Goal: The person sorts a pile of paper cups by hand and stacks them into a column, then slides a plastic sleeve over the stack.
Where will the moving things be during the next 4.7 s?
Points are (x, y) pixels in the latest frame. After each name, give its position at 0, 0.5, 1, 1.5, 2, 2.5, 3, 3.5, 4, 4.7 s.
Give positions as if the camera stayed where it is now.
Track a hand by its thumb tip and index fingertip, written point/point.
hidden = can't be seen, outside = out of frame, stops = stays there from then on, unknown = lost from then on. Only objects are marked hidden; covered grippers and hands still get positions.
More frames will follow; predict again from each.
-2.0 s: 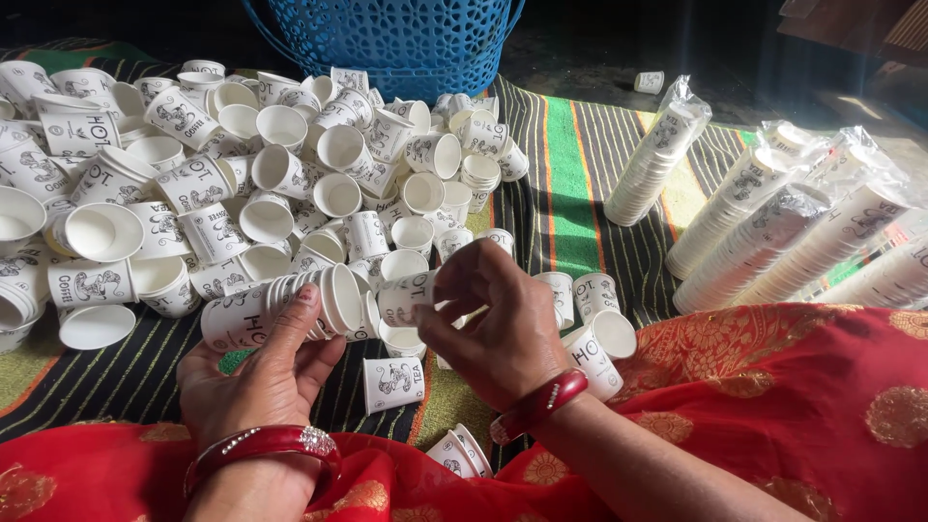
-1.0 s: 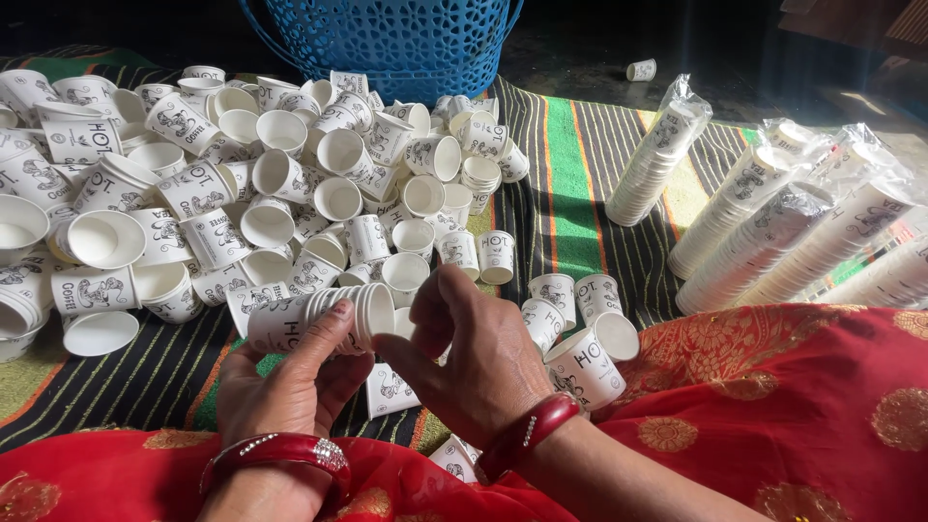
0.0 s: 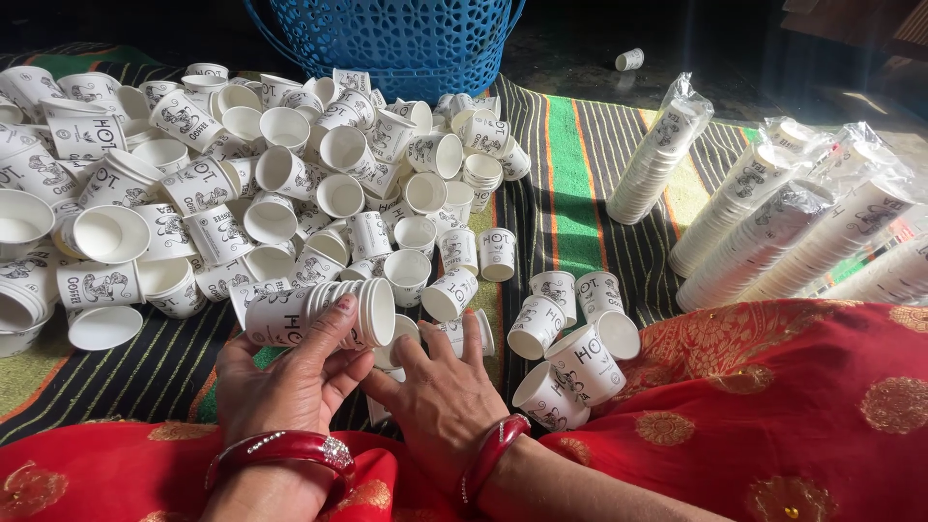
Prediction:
stack of nested paper cups: (319, 315) (291, 316) (306, 323) (311, 323) (324, 324) (336, 324) (337, 322) (337, 323) (338, 324) (301, 320)
white printed paper cup: (383, 399) (404, 318) (399, 313) (400, 318) (405, 315) hidden hidden hidden hidden hidden
left hand: (344, 308)/(291, 308) (316, 306)/(250, 320) (318, 304)/(291, 310) (324, 305)/(292, 311) (341, 306)/(302, 312) (350, 306)/(297, 317) (352, 308)/(298, 317) (354, 309)/(302, 316) (353, 309)/(302, 317) (316, 302)/(260, 323)
right hand: (393, 406)/(366, 364) (393, 350)/(413, 327) (400, 319)/(427, 270) (404, 315)/(431, 328) (402, 317)/(432, 310) (402, 358)/(410, 329) (488, 429)/(494, 383) (425, 431)/(431, 414) (412, 478)/(412, 429) (407, 310)/(434, 278)

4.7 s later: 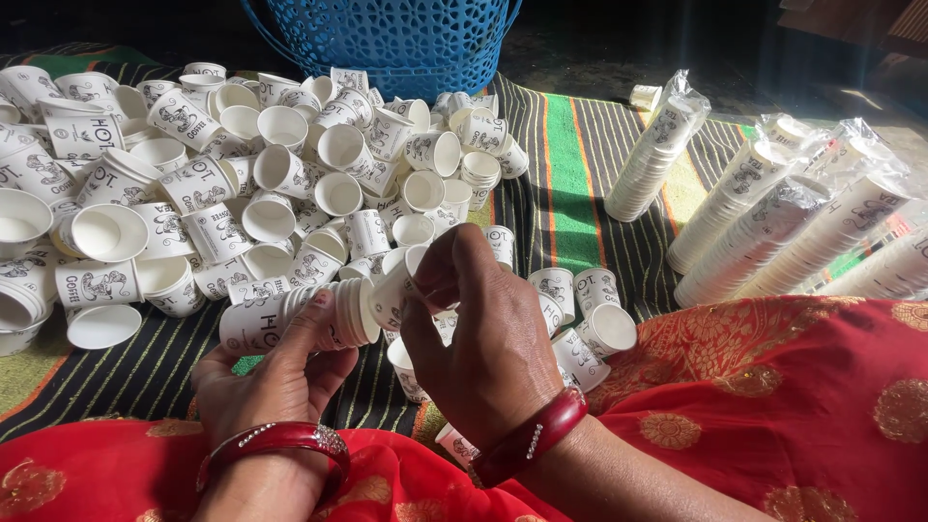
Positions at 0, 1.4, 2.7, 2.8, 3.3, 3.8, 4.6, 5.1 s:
stack of nested paper cups: (299, 319) (311, 316) (305, 313) (306, 314) (304, 313) (297, 315) (319, 314) (321, 314)
white printed paper cup: (410, 370) (410, 370) (409, 360) (405, 367) (402, 296) (395, 275) (385, 294) hidden
white printed paper cup: (596, 289) (596, 289) (596, 289) (596, 289) (596, 289) (596, 289) (596, 289) (545, 286)
left hand: (313, 300)/(258, 322) (325, 304)/(271, 320) (318, 296)/(257, 317) (319, 296)/(259, 314) (317, 294)/(259, 319) (315, 300)/(244, 326) (327, 300)/(288, 319) (331, 303)/(273, 321)
right hand: (405, 307)/(431, 275) (379, 339)/(415, 317) (399, 377)/(408, 336) (400, 389)/(409, 354) (426, 297)/(437, 306) (429, 280)/(438, 288) (384, 318)/(393, 324) (536, 255)/(549, 250)

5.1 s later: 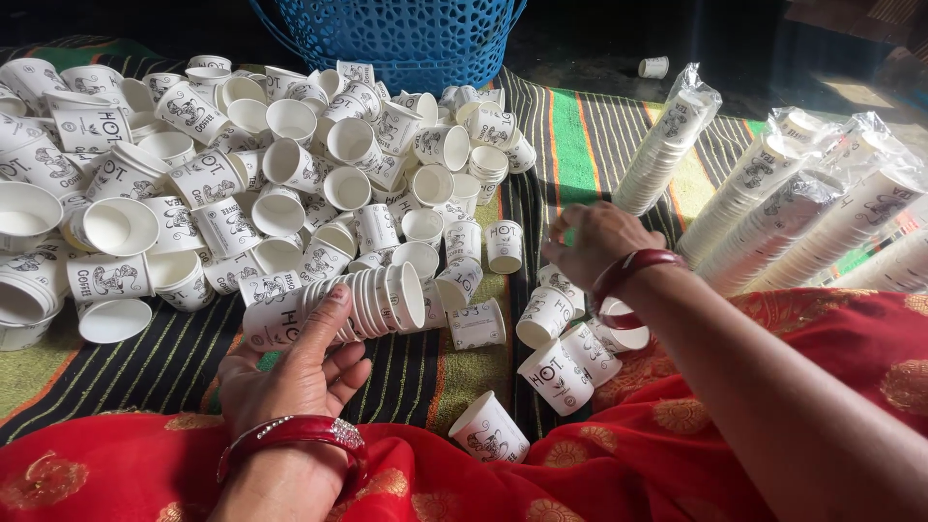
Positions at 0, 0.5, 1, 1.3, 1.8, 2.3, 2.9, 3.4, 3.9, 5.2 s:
white printed paper cup: (552, 282) (507, 280) (464, 278) (441, 270) (424, 278) (416, 284) hidden hidden hidden hidden
white printed paper cup: (622, 328) (622, 328) (622, 328) (622, 328) (622, 328) (622, 328) (622, 328) (587, 348) (558, 262) (511, 248)
left hand: (344, 298)/(285, 316) (344, 301)/(283, 322) (338, 300)/(271, 321) (335, 301)/(271, 322) (337, 305)/(273, 321) (319, 291)/(305, 311) (317, 291)/(314, 309) (319, 295)/(303, 314) (322, 295)/(298, 317) (325, 298)/(274, 329)
right hand: (543, 251)/(556, 246) (547, 291)/(564, 289) (475, 270)/(483, 276) (460, 263)/(468, 273) (435, 285)/(441, 300) (408, 312)/(414, 315) (521, 275)/(542, 276) (573, 334)/(580, 319) (552, 254)/(571, 215) (501, 242)/(509, 206)

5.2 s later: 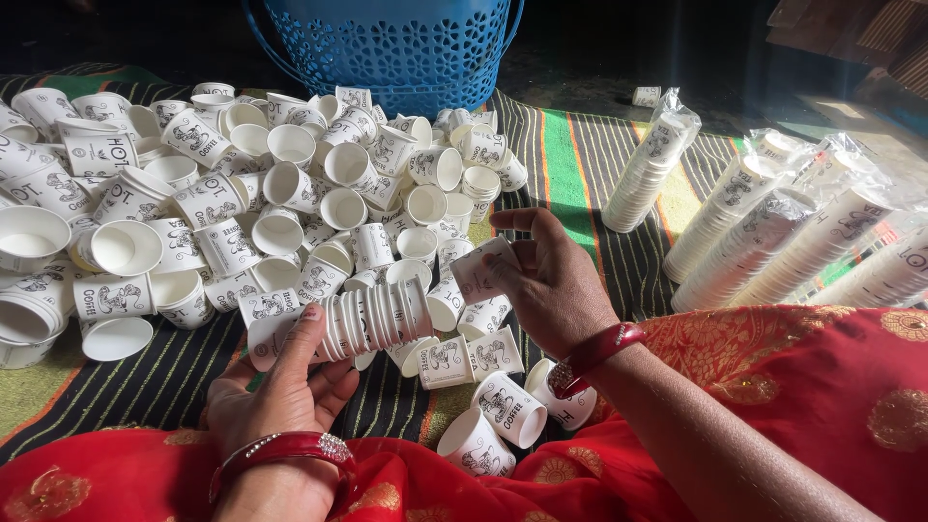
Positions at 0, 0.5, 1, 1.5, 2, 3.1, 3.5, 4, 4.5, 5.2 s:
white printed paper cup: (484, 270) (454, 287) (431, 315) hidden hidden hidden hidden hidden hidden hidden
white printed paper cup: (561, 394) (561, 394) (561, 394) (561, 394) (545, 391) (462, 278) (455, 296) (443, 314) hidden hidden
left hand: (318, 313)/(270, 343) (315, 312)/(283, 330) (327, 313)/(290, 333) (319, 311)/(296, 331) (323, 314)/(285, 335) (320, 311)/(280, 335) (318, 311)/(292, 326) (327, 310)/(297, 330) (324, 313)/(308, 323) (321, 312)/(311, 321)
right hand: (491, 257)/(499, 221) (461, 278)/(466, 241) (426, 305)/(427, 271) (525, 376)/(541, 339) (569, 438)/(541, 381) (466, 290)/(469, 242) (457, 305)/(457, 261) (439, 320)/(441, 279) (454, 334)/(458, 277) (480, 422)/(488, 355)

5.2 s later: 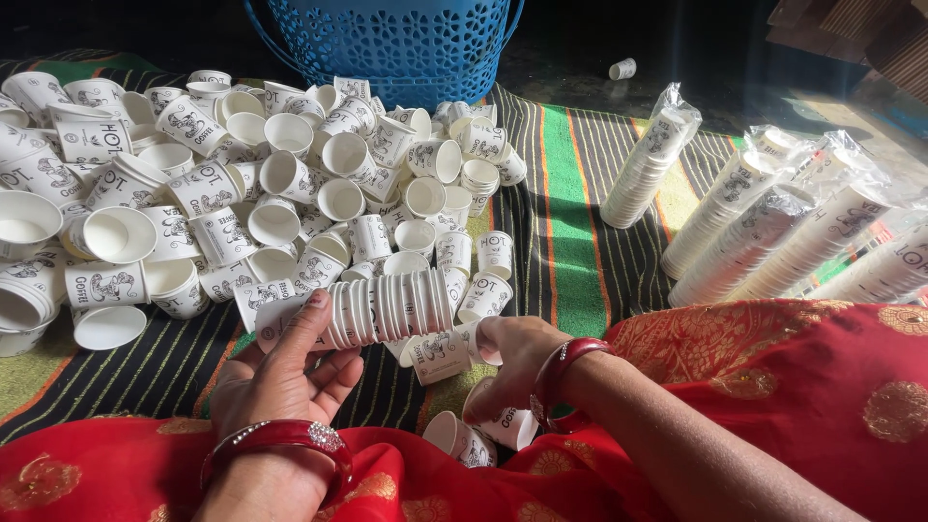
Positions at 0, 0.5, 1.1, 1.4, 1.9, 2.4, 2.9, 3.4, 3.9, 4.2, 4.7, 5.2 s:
stack of nested paper cups: (354, 312) (346, 301) (351, 304) (355, 305) (330, 329) (306, 322) (299, 324) (293, 325) (293, 322) (306, 319) stops
white printed paper cup: (502, 416) (480, 323) (484, 266) (441, 288) hidden hidden hidden hidden hidden hidden hidden hidden
white printed paper cup: (460, 441) (460, 441) (460, 441) (460, 441) (460, 441) (460, 441) (439, 454) (427, 327) (406, 303) (397, 310) (393, 321) hidden
left hand: (318, 302)/(308, 312) (314, 297)/(300, 311) (320, 299)/(292, 308) (318, 304)/(283, 312) (340, 312)/(267, 315) (321, 302)/(224, 322) (314, 306)/(223, 327) (315, 300)/(216, 333) (318, 296)/(219, 325) (323, 297)/(224, 329) (324, 297)/(242, 319) (316, 297)/(231, 327)
right hand: (476, 415)/(484, 349) (465, 302)/(471, 270) (502, 239)/(505, 244) (454, 272)/(476, 293) (397, 361)/(423, 360) (420, 431)/(448, 366) (438, 495)/(428, 451) (415, 351)/(456, 331) (392, 335)/(449, 326) (376, 343)/(432, 330) (359, 370)/(400, 341) (485, 272)/(514, 239)

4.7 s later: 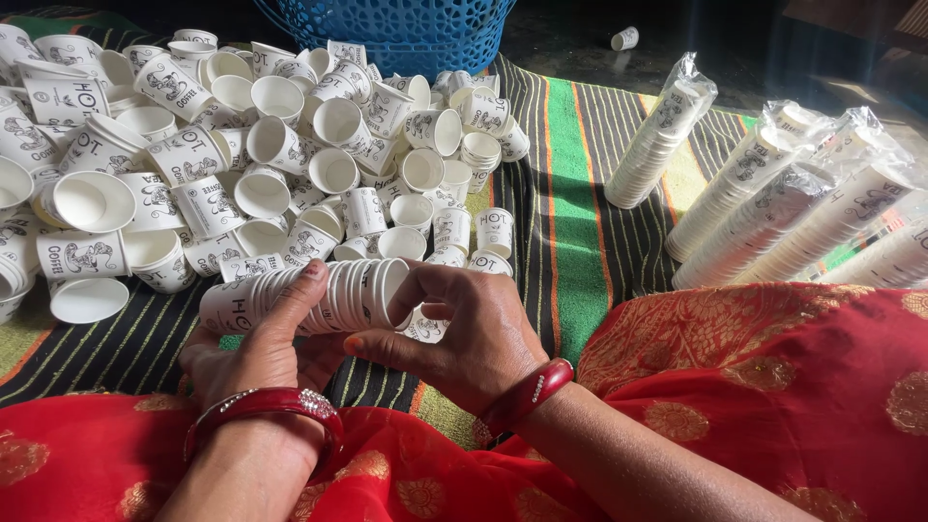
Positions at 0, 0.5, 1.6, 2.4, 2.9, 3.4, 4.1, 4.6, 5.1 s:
white printed paper cup: (484, 316) (484, 316) (465, 293) (414, 287) (408, 307) hidden hidden hidden hidden
white printed paper cup: (426, 328) (426, 328) (426, 328) (426, 328) (426, 328) (426, 328) (427, 329) (453, 264) (441, 264)
left hand: (318, 273)/(231, 295) (309, 273)/(220, 304) (312, 273)/(218, 298) (316, 274)/(207, 305) (334, 282)/(230, 294) (321, 278)/(217, 300) (322, 280)/(212, 301) (312, 274)/(206, 304) (308, 272)/(200, 307)
right hand: (354, 349)/(397, 321) (487, 251)/(518, 217) (485, 270)/(488, 266) (434, 280)/(428, 269) (417, 297)/(412, 299) (448, 315)/(474, 263) (432, 314)/(449, 283) (451, 246)/(492, 199) (435, 256)/(476, 197)

